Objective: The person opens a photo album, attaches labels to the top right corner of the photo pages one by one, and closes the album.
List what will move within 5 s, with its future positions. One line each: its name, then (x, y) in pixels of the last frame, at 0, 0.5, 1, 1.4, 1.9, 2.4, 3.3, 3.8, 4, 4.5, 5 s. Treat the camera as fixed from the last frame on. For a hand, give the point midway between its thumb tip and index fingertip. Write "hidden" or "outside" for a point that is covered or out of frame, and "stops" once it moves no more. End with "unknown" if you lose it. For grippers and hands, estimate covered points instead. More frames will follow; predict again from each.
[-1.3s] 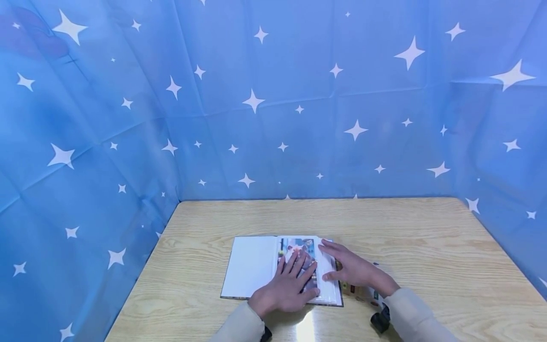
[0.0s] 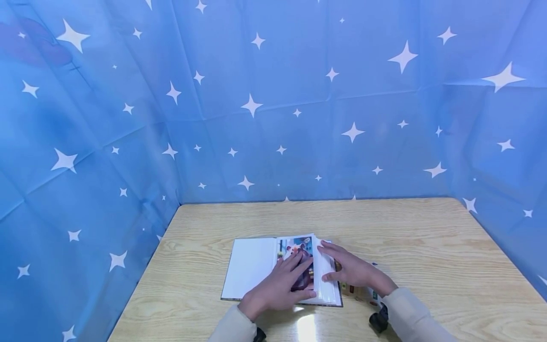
left hand: (320, 274) (318, 271) (317, 269) (313, 270) (287, 259) (255, 252) (240, 255) (241, 260) stops

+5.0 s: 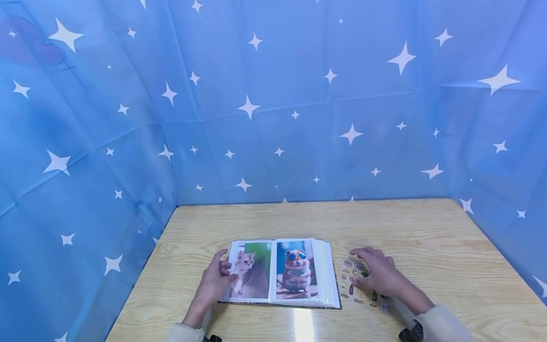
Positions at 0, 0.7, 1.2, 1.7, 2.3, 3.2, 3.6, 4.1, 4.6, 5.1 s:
clear sticker sheet: (364, 288) (364, 287) (366, 287) (365, 287) (365, 289) (367, 289) (360, 291) (342, 291) (336, 291) (333, 288)
left hand: (238, 263) (239, 262) (239, 259) (250, 254) (285, 255) (333, 261) (347, 265) (343, 267) (340, 263) (339, 261)
right hand: (357, 268) (360, 270) (361, 268) (362, 264) (368, 263) (367, 262) (361, 265) (351, 267) stops

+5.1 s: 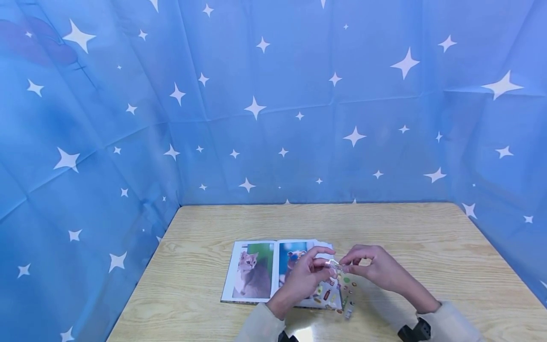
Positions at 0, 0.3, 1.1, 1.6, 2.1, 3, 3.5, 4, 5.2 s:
clear sticker sheet: (336, 288) (334, 288) (332, 289) (333, 289) (334, 288) (350, 284) (359, 286) stops
left hand: (341, 262) (340, 261) (337, 260) (336, 260) (337, 261) (344, 265) (349, 266) stops

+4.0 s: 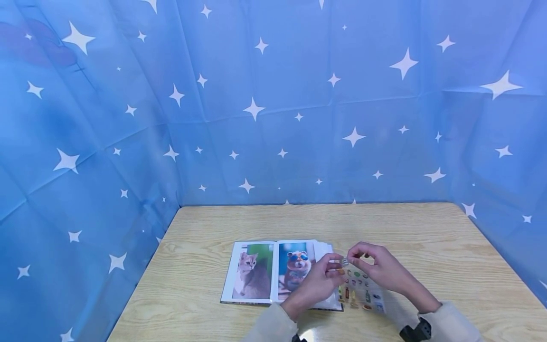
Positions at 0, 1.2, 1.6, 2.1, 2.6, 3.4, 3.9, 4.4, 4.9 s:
small label sticker: (345, 262) (346, 262) (345, 262) (341, 261) (335, 260) (328, 255) (318, 255) (306, 251) (289, 250)
left hand: (353, 268) (350, 268) (339, 263) (316, 261) (295, 261) (275, 275) (273, 280) (274, 280) unknown
right hand: (356, 262) (355, 262) (354, 262) (351, 261) (346, 260) (338, 255) (329, 255) (315, 250) (298, 248)

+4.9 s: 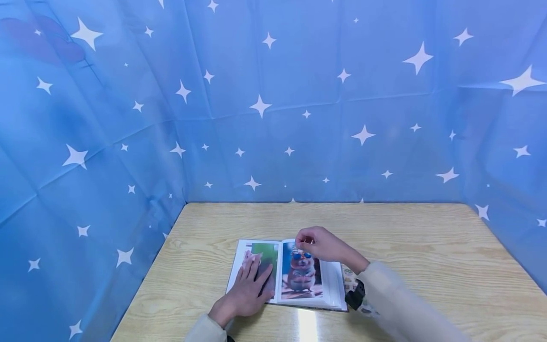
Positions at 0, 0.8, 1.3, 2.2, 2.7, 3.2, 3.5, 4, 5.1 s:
small label sticker: (295, 249) (277, 244) (274, 244) stops
right hand: (303, 247) (286, 239) (283, 240) (283, 244) (284, 245) (284, 247) (281, 250) (282, 250) (280, 242)

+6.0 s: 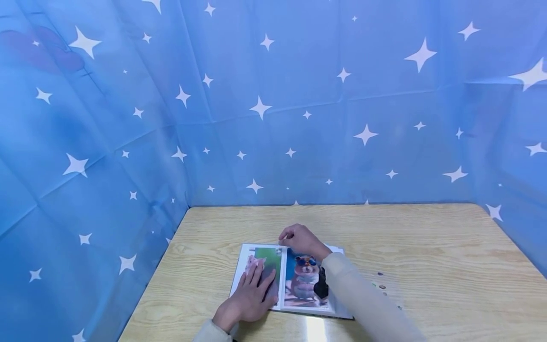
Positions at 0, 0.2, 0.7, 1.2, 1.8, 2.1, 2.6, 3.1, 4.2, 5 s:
clear sticker sheet: (381, 288) (381, 288) (381, 288) (381, 288) (381, 288) (381, 288) (381, 288) (381, 288) (374, 299) (374, 298)
right hand: (286, 242) (292, 239) (315, 239) (334, 247) (359, 260) (367, 263) (383, 265) (388, 270) (369, 272) (370, 273)

